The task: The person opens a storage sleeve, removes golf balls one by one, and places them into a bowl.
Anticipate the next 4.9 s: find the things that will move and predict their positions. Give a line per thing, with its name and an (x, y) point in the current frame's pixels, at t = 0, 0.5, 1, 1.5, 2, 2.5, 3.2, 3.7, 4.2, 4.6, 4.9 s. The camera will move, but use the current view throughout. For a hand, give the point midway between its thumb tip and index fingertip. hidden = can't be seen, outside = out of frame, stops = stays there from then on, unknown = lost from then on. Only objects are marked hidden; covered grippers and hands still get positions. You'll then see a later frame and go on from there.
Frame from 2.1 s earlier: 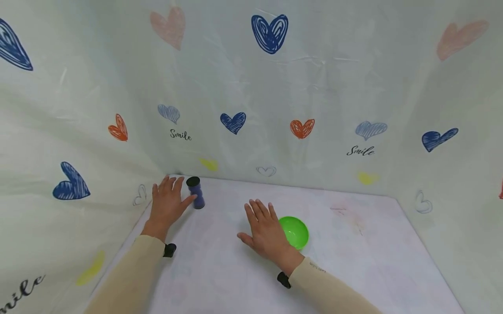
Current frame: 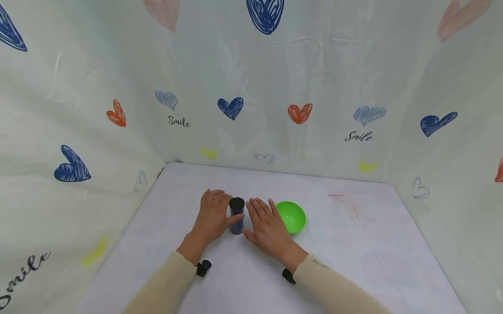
clear plastic golf ball tube: (237, 218) (241, 228) (242, 227) (244, 224) stops
black round tube cap: (237, 204) (243, 213) (243, 211) (248, 210) (253, 211) (258, 219) (258, 221) (257, 222) (257, 219) stops
blue golf ball: (237, 212) (242, 222) (243, 222) (246, 220) (248, 219) (250, 221) (248, 223) (248, 223) (249, 221) stops
left hand: (233, 211) (241, 220) (240, 224) (243, 221) stops
right hand: (243, 218) (248, 223) (248, 221) (253, 220) (256, 220) (254, 221) (253, 225) (253, 224) (256, 221) stops

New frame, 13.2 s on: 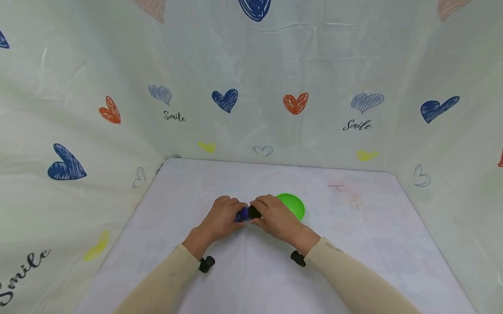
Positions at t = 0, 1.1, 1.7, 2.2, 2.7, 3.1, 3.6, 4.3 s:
right hand: (248, 215) (250, 218) (252, 213) (254, 210) (255, 208) (258, 205) (257, 207) (257, 210)

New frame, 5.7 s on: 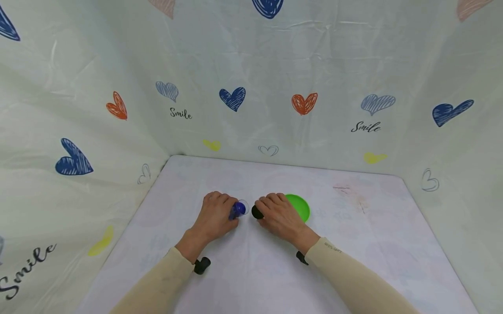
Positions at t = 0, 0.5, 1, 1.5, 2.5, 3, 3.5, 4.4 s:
clear plastic golf ball tube: (233, 212) (232, 211) (231, 210) (232, 210) (233, 210) (235, 211) (240, 212) (245, 203)
blue golf ball: (240, 208) (239, 209) (237, 207) (238, 207) (239, 207) (243, 208) (247, 211) (253, 206)
left hand: (233, 212) (233, 211) (232, 211) (233, 210) (234, 211) (236, 212) (240, 212) (246, 204)

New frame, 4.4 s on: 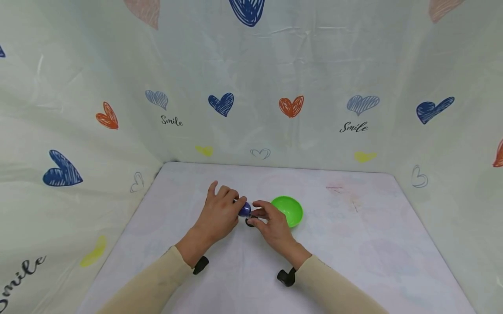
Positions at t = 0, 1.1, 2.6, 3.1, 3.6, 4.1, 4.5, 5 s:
blue golf ball: (244, 209) (252, 214) (282, 204) (287, 208) (286, 209) stops
right hand: (248, 215) (247, 218) (280, 208) (286, 211) (284, 212) (284, 212) (284, 210) (255, 209)

